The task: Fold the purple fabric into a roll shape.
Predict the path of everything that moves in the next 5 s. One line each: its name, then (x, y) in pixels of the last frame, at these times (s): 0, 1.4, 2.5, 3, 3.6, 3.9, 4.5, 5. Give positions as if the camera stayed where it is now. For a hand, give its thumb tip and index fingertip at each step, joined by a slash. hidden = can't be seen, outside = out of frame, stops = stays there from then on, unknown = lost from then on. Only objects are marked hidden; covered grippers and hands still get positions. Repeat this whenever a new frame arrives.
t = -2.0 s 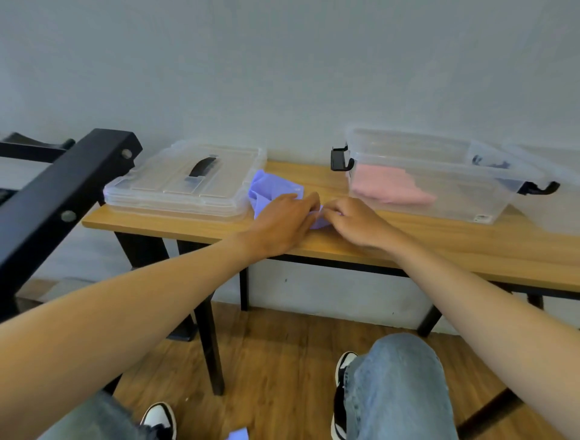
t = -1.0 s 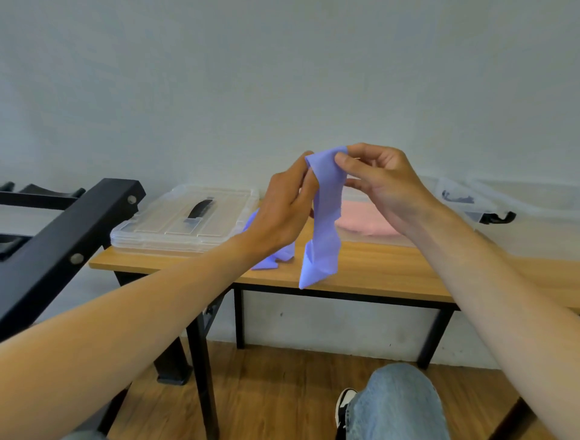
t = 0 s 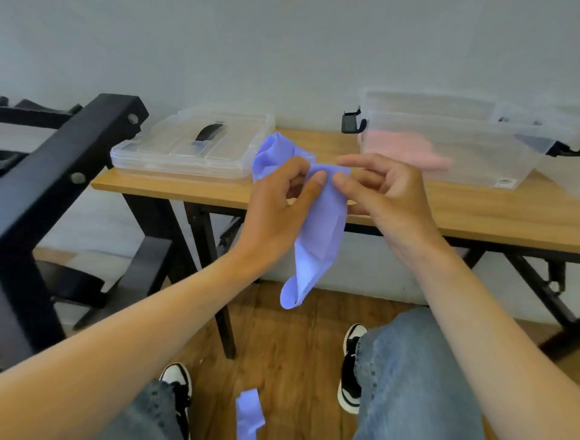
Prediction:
purple fabric band: (319, 231) (305, 302) (305, 303) (297, 304) (279, 322) (273, 317) (281, 321) (280, 325)
left hand: (317, 177)/(307, 200) (282, 348)/(286, 342) unknown
right hand: (339, 178)/(339, 164) (314, 264)/(317, 260) (352, 265)/(350, 262) (301, 289)/(299, 287) (283, 308)/(282, 300) stops

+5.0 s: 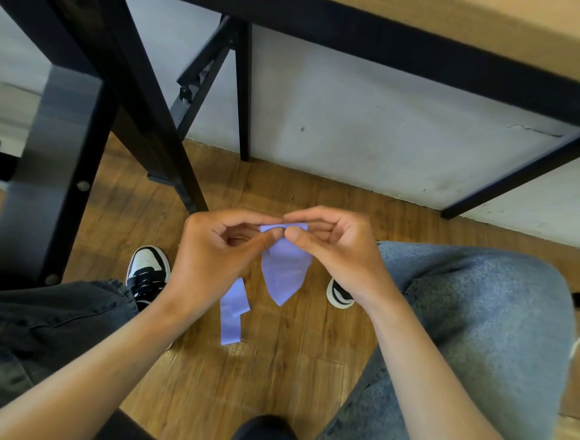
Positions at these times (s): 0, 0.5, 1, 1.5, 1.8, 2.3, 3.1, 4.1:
purple fabric band: (284, 260) (287, 249) (284, 243) (275, 251) (271, 233) (282, 240) (288, 249) (278, 251)
left hand: (278, 234)/(283, 219) (280, 236)/(282, 217) (268, 221)/(267, 199) (261, 213)/(267, 204) (258, 208)/(262, 209) (282, 216)/(275, 194) (272, 210)/(285, 204) (278, 227)/(288, 212)
right hand: (289, 231)/(287, 219) (291, 230)/(289, 224) (302, 217)/(287, 208) (289, 230)/(287, 219) (280, 231)/(285, 219) (292, 227)/(287, 224) (304, 219)/(295, 208) (296, 223)/(297, 213)

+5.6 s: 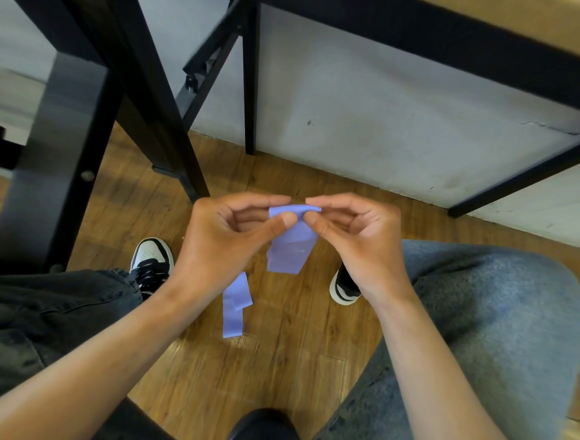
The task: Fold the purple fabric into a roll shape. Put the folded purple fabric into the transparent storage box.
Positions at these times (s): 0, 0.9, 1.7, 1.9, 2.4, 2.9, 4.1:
purple fabric band: (293, 236) (286, 238) (295, 234) (291, 231) (292, 226) (321, 215) hidden
left hand: (290, 222)/(289, 198) (285, 222)/(281, 201) (285, 222)/(282, 201) (283, 215)/(281, 198) (287, 215)/(286, 195) (320, 226)/(322, 198) unknown
right hand: (306, 216)/(310, 200) (297, 226)/(301, 200) (300, 221)/(304, 197) (304, 223)/(304, 203) (305, 224)/(308, 205) (333, 233)/(342, 209) unknown

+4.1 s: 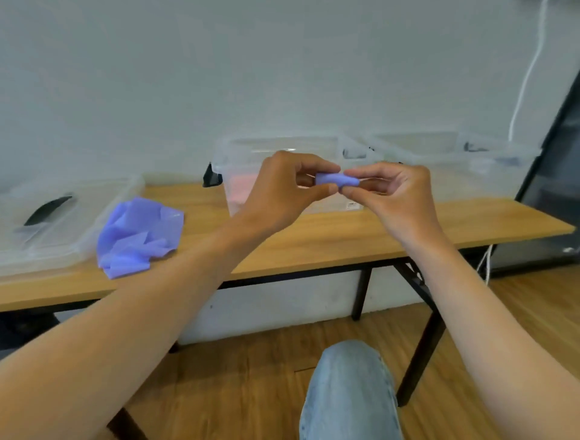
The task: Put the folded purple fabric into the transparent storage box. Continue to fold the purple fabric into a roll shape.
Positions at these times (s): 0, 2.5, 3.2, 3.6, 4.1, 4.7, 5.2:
purple fabric band: (337, 180) (379, 161) hidden hidden hidden hidden hidden
purple fabric band: (138, 236) (138, 236) (138, 236) (138, 236) (130, 237) (155, 334) (186, 421)
purple fabric band: hidden hidden hidden hidden hidden (184, 265) outside
left hand: (335, 186)/(337, 170) (384, 135)/(380, 139) (263, 144)/(261, 140) (128, 183)/(129, 184) (138, 262)/(138, 264) (176, 355)/(178, 336) (174, 362)/(180, 350)
right hand: (343, 190)/(347, 172) (392, 147)/(389, 147) (268, 136)/(276, 131) (145, 174)/(148, 182) (156, 265)/(164, 269) (189, 348)/(183, 353) (188, 354)/(188, 357)

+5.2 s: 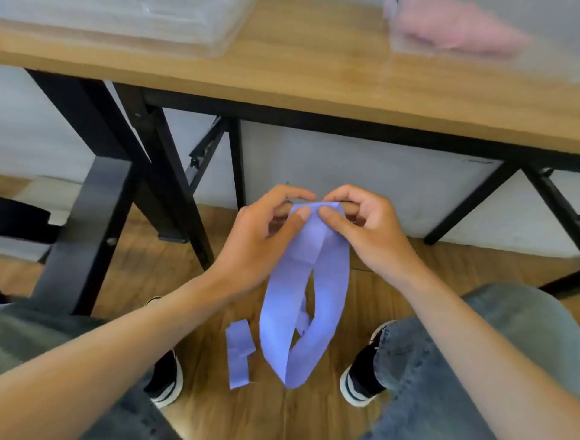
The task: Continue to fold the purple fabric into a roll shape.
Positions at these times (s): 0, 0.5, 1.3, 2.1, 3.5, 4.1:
purple fabric band: (306, 277) (288, 220) (282, 205) (283, 210) (288, 220) (278, 220)
left hand: (306, 211)/(313, 200) (290, 197)/(289, 191) (277, 195)/(278, 183) (279, 194)/(280, 185) (277, 196)/(274, 177) (272, 198)/(275, 189)
right hand: (319, 208)/(319, 212) (298, 198)/(298, 190) (300, 189)/(295, 188) (300, 192)/(298, 185) (298, 197)/(295, 180) (294, 196)/(292, 192)

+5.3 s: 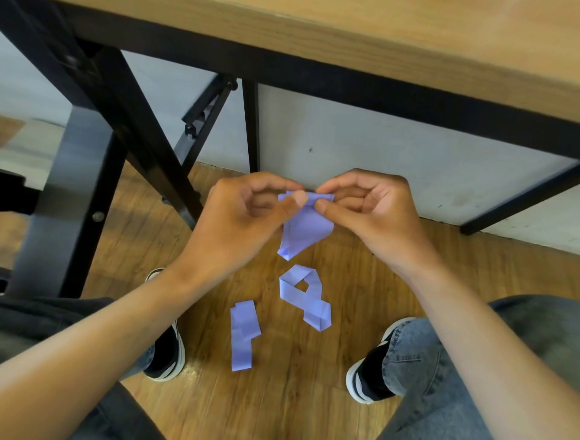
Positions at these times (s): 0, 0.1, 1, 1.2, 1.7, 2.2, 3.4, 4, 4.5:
purple fabric band: (304, 222) (301, 223) (302, 229) (311, 216) (307, 214) (306, 215) (303, 213) (307, 201) (306, 196)
left hand: (298, 196)/(300, 188) (295, 197)/(299, 190) (299, 203)/(299, 187) (304, 209)/(301, 183) (303, 210)/(296, 183) (297, 205)/(299, 174) (295, 197)/(296, 186) (299, 209)/(296, 189) (297, 210)/(292, 186)

